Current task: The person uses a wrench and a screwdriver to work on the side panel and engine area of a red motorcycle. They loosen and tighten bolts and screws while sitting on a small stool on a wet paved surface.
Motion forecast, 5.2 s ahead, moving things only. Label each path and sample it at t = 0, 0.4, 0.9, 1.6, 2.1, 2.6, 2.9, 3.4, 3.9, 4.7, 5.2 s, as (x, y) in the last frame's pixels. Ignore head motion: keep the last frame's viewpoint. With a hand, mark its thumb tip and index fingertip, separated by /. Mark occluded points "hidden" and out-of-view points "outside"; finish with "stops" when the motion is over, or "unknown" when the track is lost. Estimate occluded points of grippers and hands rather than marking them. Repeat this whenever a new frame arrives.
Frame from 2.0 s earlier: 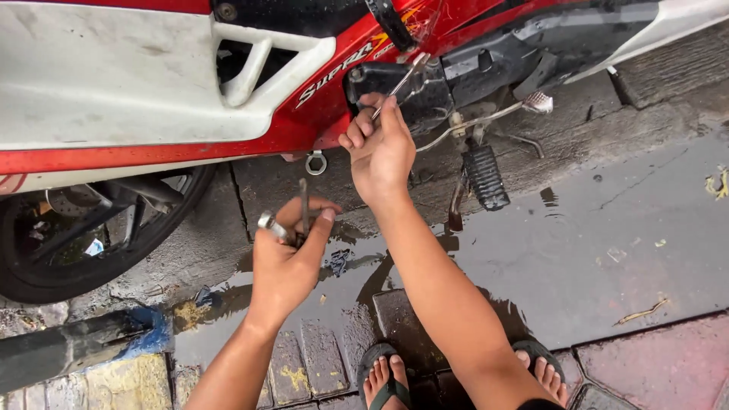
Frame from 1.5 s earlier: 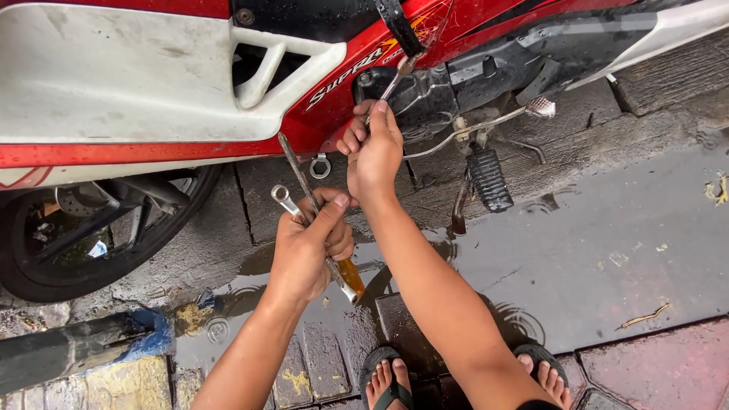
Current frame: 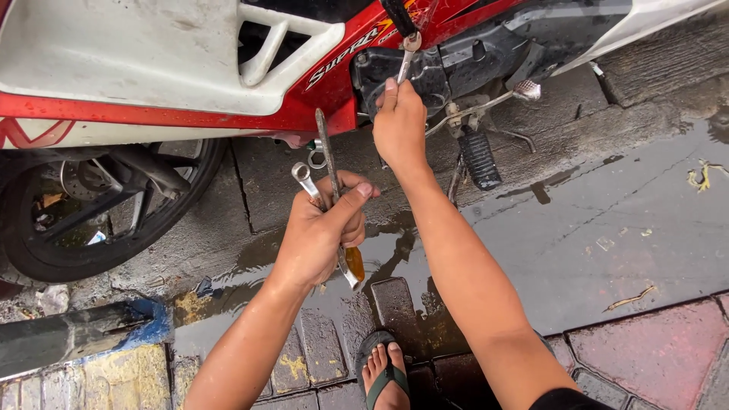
small silver open-end wrench: (402, 74) (407, 74) (417, 77) (400, 75) (412, 72) (404, 71) (405, 70) (409, 71) (410, 68) stops
yellow-handled screwdriver and ring spanner bunch: (330, 214) (326, 210) (340, 196) (312, 213) (322, 214) (332, 201) (331, 199) (285, 216) (269, 241) (287, 227) (310, 213)
left hand: (364, 189)/(377, 191) (361, 186)/(373, 189) (373, 175)/(385, 178) (347, 189)/(356, 199) (355, 190)/(365, 200) (364, 181)/(373, 193) (362, 180)/(371, 192) (316, 192)/(326, 199) (304, 218)/(314, 225) (325, 214)/(330, 221) (347, 201)/(346, 212)
right hand: (397, 81)/(381, 106) (393, 87)/(386, 106) (419, 91)/(391, 109) (396, 82)/(383, 91) (408, 80)/(398, 92) (400, 80)/(387, 95) (398, 80)/(384, 90) (403, 76)/(388, 84) (403, 75)/(388, 83) (407, 70)/(438, 44) (409, 75)/(429, 49)

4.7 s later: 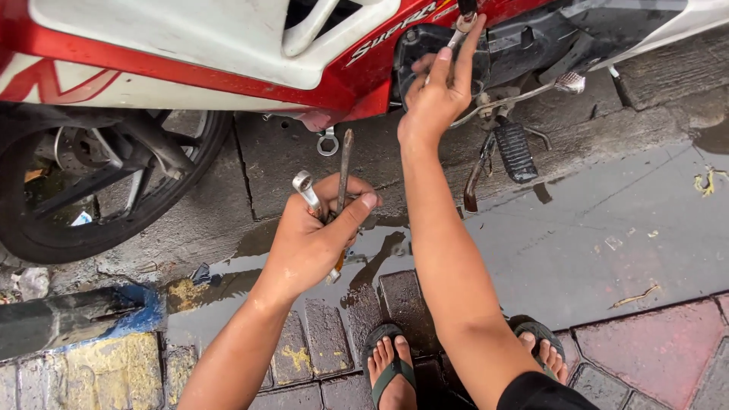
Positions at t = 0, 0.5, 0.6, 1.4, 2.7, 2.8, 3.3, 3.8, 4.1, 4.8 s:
small silver open-end wrench: (451, 46) (454, 46) (453, 44) (455, 45) (465, 42) (466, 51) (467, 59) (453, 45) (442, 43) (458, 55)
yellow-handled screwdriver and ring spanner bunch: (328, 212) (351, 197) (352, 196) (358, 172) (385, 180) (383, 180) (370, 181) (355, 219) (352, 320) (400, 316)
left hand: (370, 199)/(374, 207) (392, 186)/(390, 199) (393, 186)/(391, 199) (396, 162)/(399, 168) (426, 166)/(428, 175) (424, 167)/(424, 176) (404, 165)/(408, 177) (392, 212)/(390, 236) (382, 315)/(377, 305) (424, 319)/(415, 298)
right hand: (449, 53)/(485, 27) (453, 58)/(478, 31) (453, 57)/(476, 31) (450, 48)/(432, 67) (461, 42)/(452, 79) (467, 46)/(448, 84) (471, 61)/(445, 73) (453, 52)/(430, 62) (437, 50)/(417, 64) (457, 58)/(439, 73)

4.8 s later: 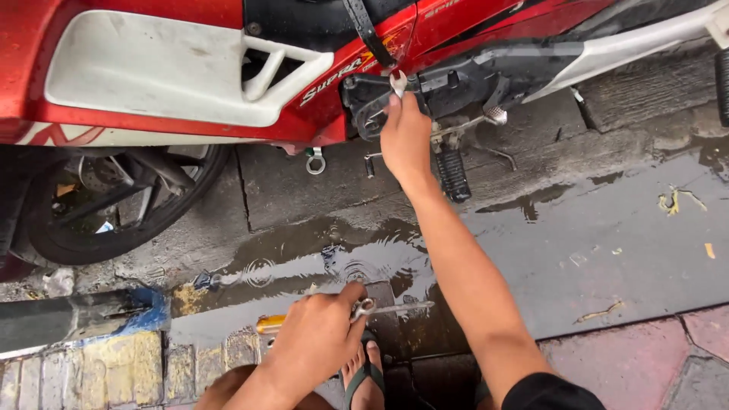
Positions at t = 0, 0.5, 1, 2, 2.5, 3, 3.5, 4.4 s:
small silver open-end wrench: (398, 96) (396, 198) (378, 222) (432, 249) (421, 248) (426, 261) (419, 259) (399, 105)
yellow-handled screwdriver and ring spanner bunch: (342, 315) (328, 286) (357, 278) (309, 268) (360, 291) (363, 347) (349, 370) (344, 388)
left hand: (361, 319)/(356, 301) (361, 277)/(364, 298) (370, 289)/(357, 300) (291, 216)/(316, 225) (369, 247)/(383, 261) (388, 359)/(356, 362) (371, 395)/(375, 400) (402, 366)/(403, 367)
right hand: (395, 99)/(385, 110) (388, 199)/(376, 202) (379, 239)/(397, 235) (440, 257)/(450, 258) (429, 258)/(426, 249) (456, 255)/(454, 266) (449, 257)/(437, 257) (385, 94)/(381, 108)

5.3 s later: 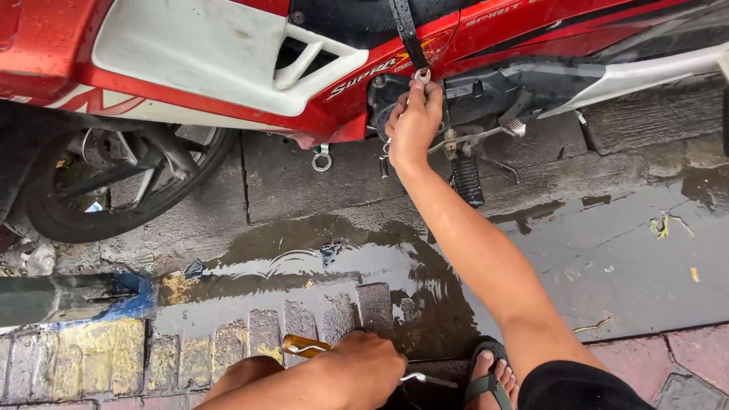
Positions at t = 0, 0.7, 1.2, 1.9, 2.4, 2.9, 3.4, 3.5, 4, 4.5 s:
small silver open-end wrench: (418, 89) (424, 89) (425, 292) (442, 197) (460, 236) (467, 216) (443, 75) (442, 71) (445, 76) (436, 83)
yellow-handled screwdriver and ring spanner bunch: (347, 359) (344, 359) (343, 260) (354, 275) (372, 297) (371, 313) (372, 330) (369, 327) (354, 316) (353, 311)
left hand: (379, 379)/(376, 383) (370, 377)/(369, 384) (357, 269)/(354, 283) (339, 217)/(369, 220) (356, 246)/(387, 254) (370, 266)/(377, 282) (387, 290)/(394, 312) (386, 292)/(391, 316) (376, 294)/(381, 320) (379, 294)/(382, 323)
right hand: (419, 84)/(410, 87) (424, 83)/(416, 94) (438, 301)/(430, 302) (449, 203)/(415, 178) (461, 242)/(435, 225) (468, 206)/(446, 207) (443, 73)/(455, 73) (442, 70)/(456, 70) (448, 76)/(456, 82) (442, 85)/(442, 90)

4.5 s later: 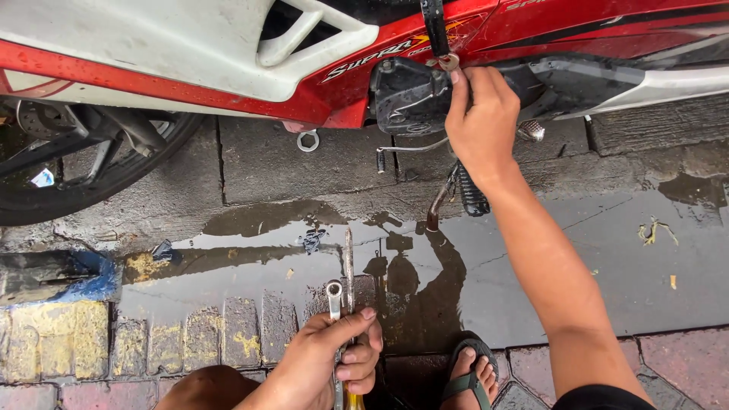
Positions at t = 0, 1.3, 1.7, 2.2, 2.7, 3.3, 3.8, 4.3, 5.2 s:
small silver open-end wrench: (453, 72) (443, 78) (443, 88) (401, 304) (387, 219) (375, 178) (361, 166) stops
yellow-handled screwdriver and ring spanner bunch: (344, 330) (345, 360) (350, 365) (338, 314) (299, 322) (296, 281) (302, 254) (357, 323) (360, 307)
small metal bolt: hidden hidden hidden hidden hidden hidden (287, 236) (354, 301) (368, 267)
left hand: (373, 311)/(375, 345) (376, 331)/(375, 371) (380, 334)/(378, 373) (371, 291)/(376, 300) (303, 278)/(314, 271) (277, 232)/(289, 229) (264, 211)/(295, 199) (327, 276)/(366, 244) (327, 263)/(361, 249)
right hand: (460, 75)/(459, 80) (442, 75)/(420, 95) (442, 84)/(424, 115) (399, 320)/(391, 323) (373, 208)/(373, 216) (359, 172)/(374, 169) (358, 172)/(337, 172) (388, 354)/(374, 336) (377, 259)/(363, 255)

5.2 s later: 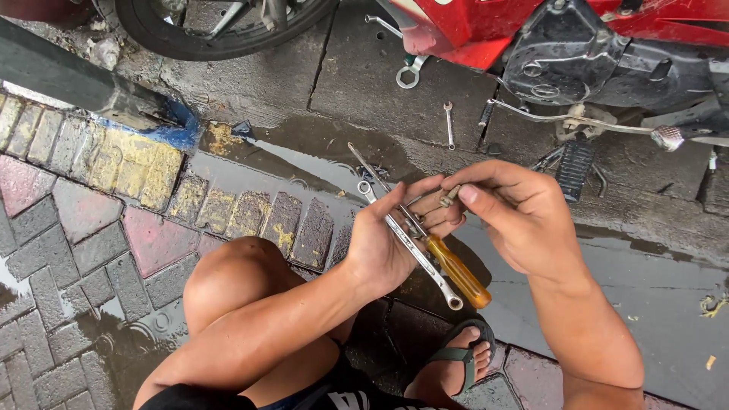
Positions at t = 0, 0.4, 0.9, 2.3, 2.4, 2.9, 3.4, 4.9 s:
yellow-handled screwdriver and ring spanner bunch: (418, 233) (414, 232) (409, 242) (406, 73) (378, 41) (359, 26) outside outside
small metal bolt: (451, 196) (459, 187) (447, 215) hidden hidden hidden hidden hidden
left hand: (404, 184)/(441, 184) (414, 191)/(448, 188) (431, 203)/(433, 224) outside/(463, 2) outside (416, 29)/(412, 45) outside outside
right hand: (464, 192)/(451, 184) (472, 185)/(459, 177) (456, 207)/(446, 205) unknown

